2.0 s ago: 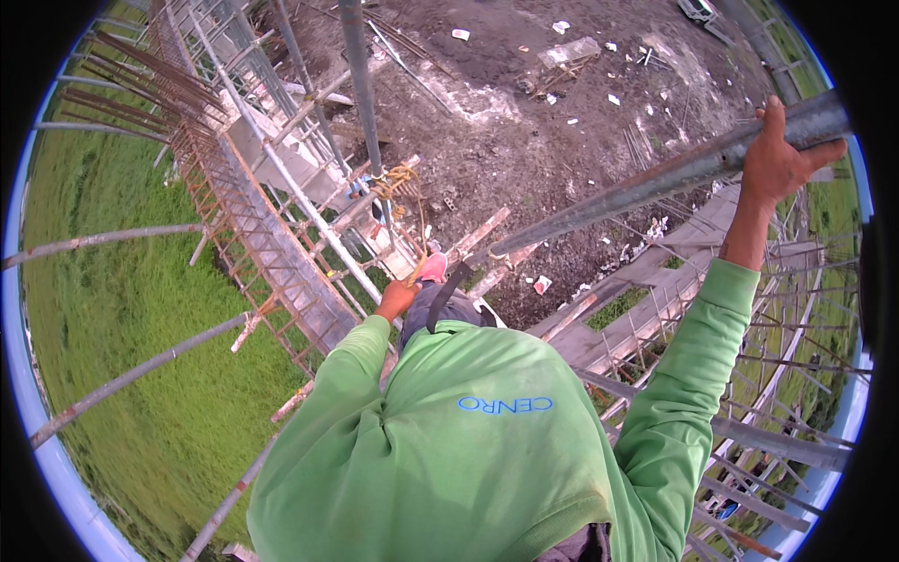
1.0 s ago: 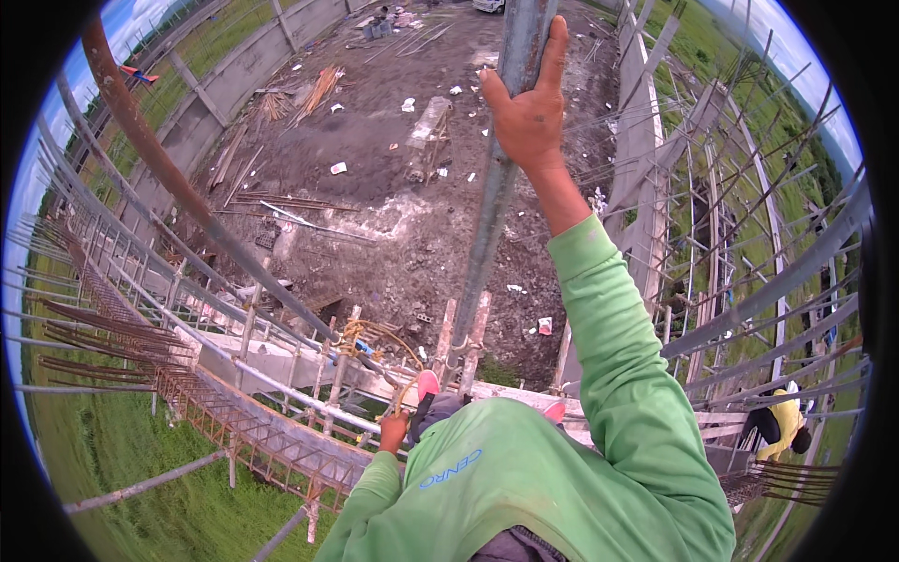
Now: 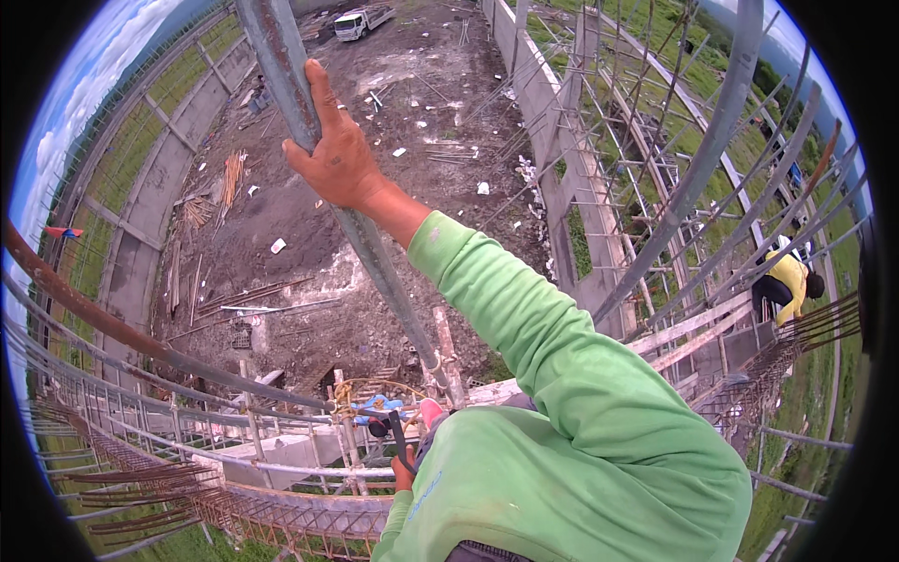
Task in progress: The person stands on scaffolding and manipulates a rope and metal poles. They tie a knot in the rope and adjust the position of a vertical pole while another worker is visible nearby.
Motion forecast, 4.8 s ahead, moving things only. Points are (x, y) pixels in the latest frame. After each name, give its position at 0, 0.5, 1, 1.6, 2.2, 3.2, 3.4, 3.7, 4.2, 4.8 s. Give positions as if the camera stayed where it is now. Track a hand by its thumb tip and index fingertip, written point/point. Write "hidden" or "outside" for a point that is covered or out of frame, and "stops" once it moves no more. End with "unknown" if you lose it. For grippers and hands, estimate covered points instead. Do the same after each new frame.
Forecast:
left hand: (412, 445)/(413, 457) (410, 446)/(411, 457) (409, 446)/(410, 456) (410, 435)/(409, 446) (410, 424)/(407, 435) (408, 445)/(408, 455) (407, 446)/(408, 455) (406, 447)/(407, 456) (409, 444)/(411, 450) (418, 437)/(421, 449)
right hand: (292, 151)/(325, 62) (290, 154)/(319, 65) (284, 156)/(320, 65) (284, 158)/(316, 71) (278, 156)/(313, 68) (286, 156)/(320, 70) (287, 156)/(319, 70) (286, 157)/(317, 71) (292, 149)/(328, 65) (305, 138)/(344, 56)

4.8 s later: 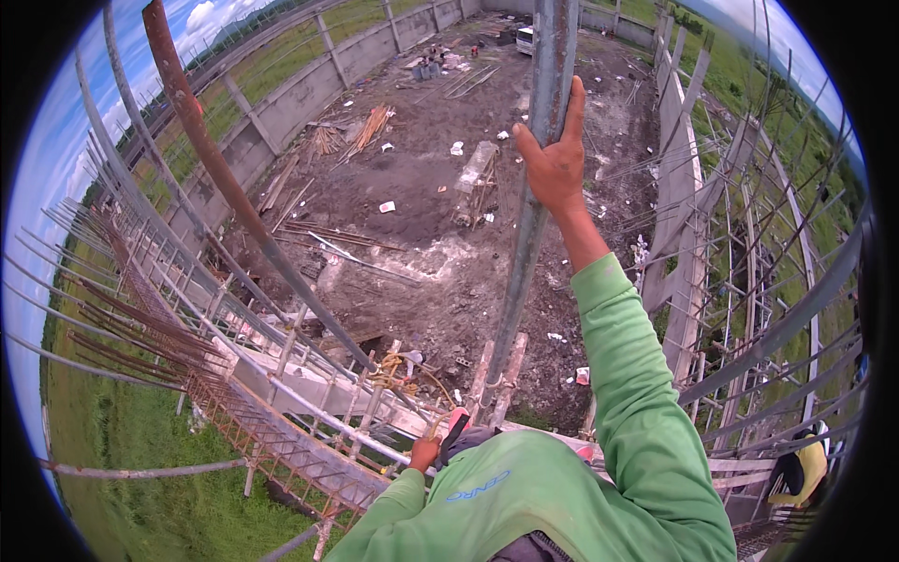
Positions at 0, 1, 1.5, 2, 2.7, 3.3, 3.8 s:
yellow twisted rope: (437, 396) (435, 406) (428, 404) (364, 381) (407, 331) (311, 332) (315, 282)
left hand: (441, 436)/(435, 447) (437, 436)/(434, 446) (430, 426)/(433, 436) (369, 391)/(378, 402) (438, 398)/(440, 391) (259, 347)/(292, 320) (373, 383)/(394, 394)
right hand: (523, 128)/(584, 81) (525, 128)/(587, 82) (526, 129)/(587, 82) (539, 127)/(603, 92) (387, 145)/(361, 198) (329, 357)/(349, 379) (358, 157)/(320, 167)

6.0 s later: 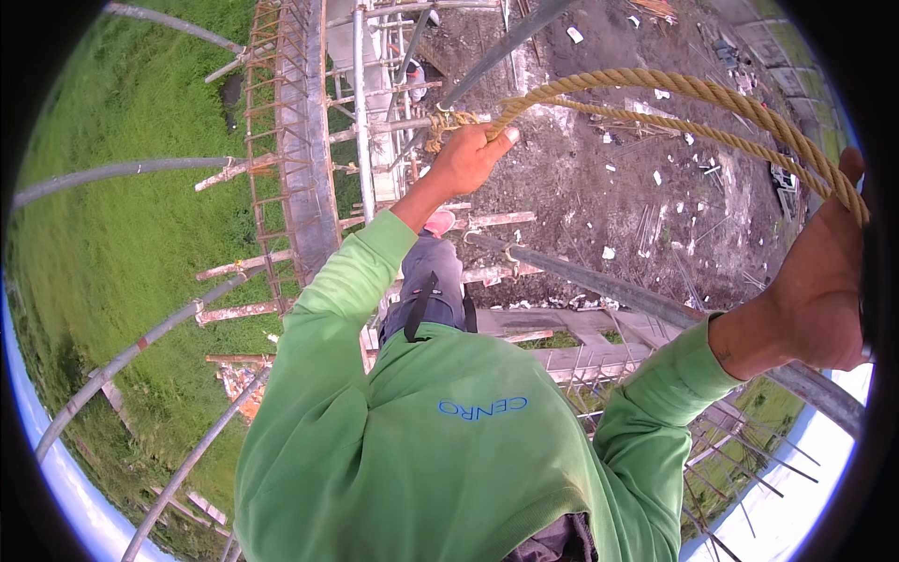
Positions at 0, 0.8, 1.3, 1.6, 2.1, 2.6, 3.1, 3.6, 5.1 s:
yellow twisted rope: (632, 77) (644, 185) (493, 165) (545, 36) (587, 77) (645, 31) (674, 9) (666, 143) (528, 153)
left hand: (516, 142)/(497, 161) (514, 201)/(496, 204) (637, 15)/(625, 78) (488, 113)/(499, 117) (451, 100)/(437, 130) (476, 107)/(510, 99) outside/(573, 72) (520, 189)/(500, 200) (455, 197)/(465, 189)

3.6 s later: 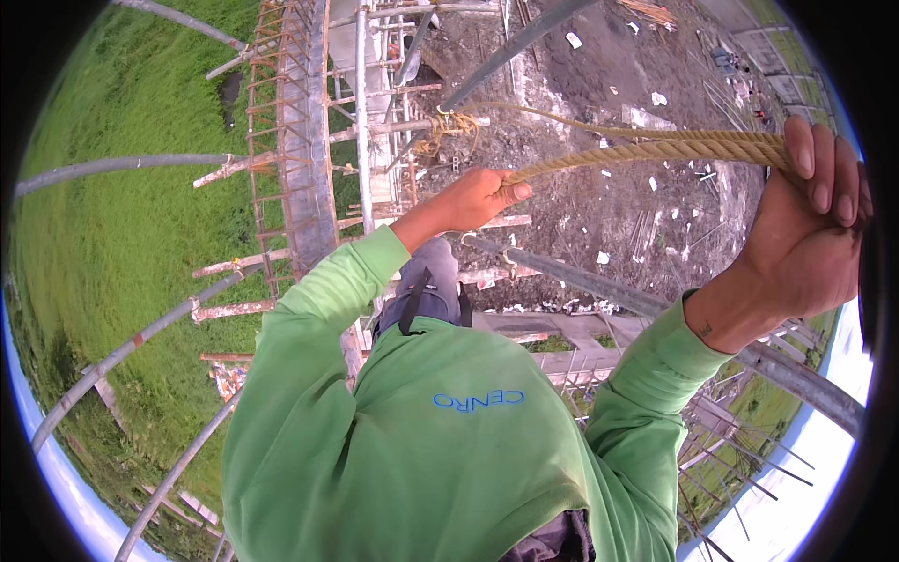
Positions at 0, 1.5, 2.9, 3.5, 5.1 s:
yellow twisted rope: (667, 149) (531, 157) (653, 94) (662, 97) (705, 211)
left hand: (524, 191)/(503, 201) (457, 198)/(467, 191) (669, 138)/(636, 154) (523, 162)/(497, 180) (734, 167)/(727, 190)

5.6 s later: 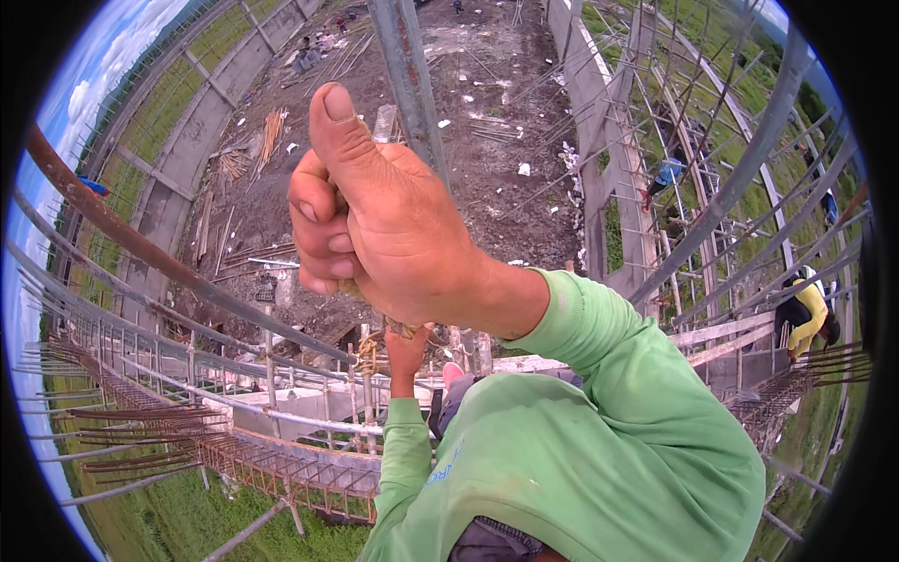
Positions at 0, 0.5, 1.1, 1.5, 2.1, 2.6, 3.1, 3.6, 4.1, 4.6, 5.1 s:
yellow twisted rope: (379, 309) (588, 236) (528, 247) (457, 285) (497, 277) (468, 262) (478, 277) (487, 303) (488, 305) (458, 304) (480, 289)
steel rebar bending tool: hidden (522, 277) (475, 265) (436, 252) (453, 262) (450, 208) (444, 236) (433, 294) (446, 287) (411, 261) (437, 256)
left hand: (436, 329)/(413, 310) (523, 333)/(520, 323) (496, 315)/(495, 302) (476, 304)/(473, 286) (480, 302)/(484, 291) (474, 268)/(484, 270) (477, 280)/(483, 282) (478, 298)/(473, 280) (456, 323)/(476, 276) (400, 294)/(452, 251) (412, 297)/(467, 240)
right hand: (350, 71)/(339, 216) (733, 99)/(715, 164) (617, 184)/(596, 213) (531, 233)/(487, 244) (553, 265)/(543, 243) (521, 290)/(513, 267) (523, 289)/(512, 273) (544, 283)/(539, 267) (533, 287)/(525, 268) (513, 299)/(486, 280) (491, 271)/(483, 268)

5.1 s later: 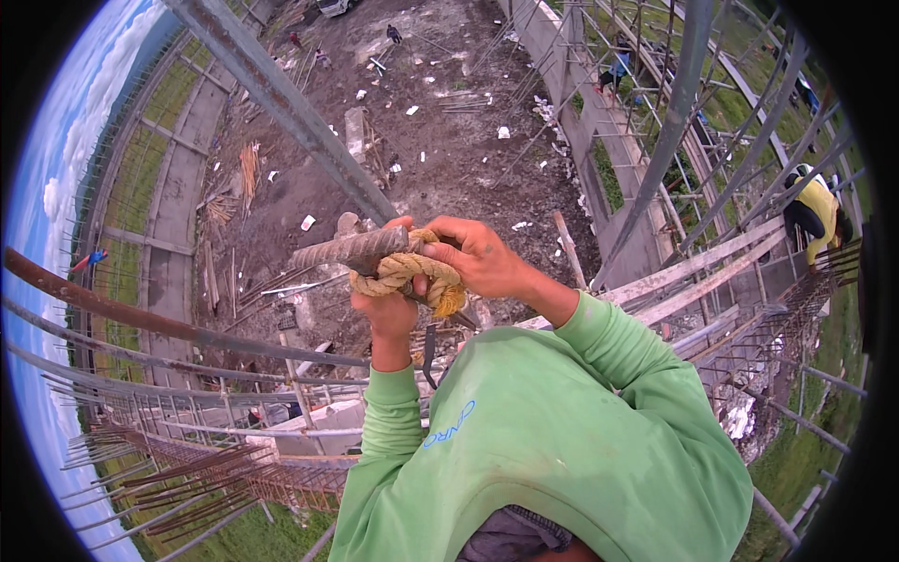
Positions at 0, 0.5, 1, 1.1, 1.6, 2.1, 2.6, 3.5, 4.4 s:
yellow twisted rope: (419, 273) (411, 270) (424, 276) (422, 272) (439, 296) (442, 297) (442, 281) (443, 262) (459, 277)
steel rebar bending tool: (365, 253) (363, 270) (371, 287) (367, 271) (396, 269) (406, 272) (399, 259) (400, 259) (407, 259)
left hand: (341, 300)/(400, 226) (373, 297)/(397, 250) (333, 298)/(389, 230) (323, 286)/(384, 223) (374, 267)/(423, 239) (389, 265)/(430, 239) (369, 260)/(411, 236) (374, 261)/(405, 233) (389, 261)/(429, 243)
right hand: (425, 251)/(419, 250) (460, 231)/(445, 213) (469, 232)/(444, 204) (462, 233)/(443, 215) (456, 265)/(439, 259) (457, 263)/(436, 255) (453, 234)/(436, 226) (483, 249)/(494, 202) (494, 278)/(495, 259)

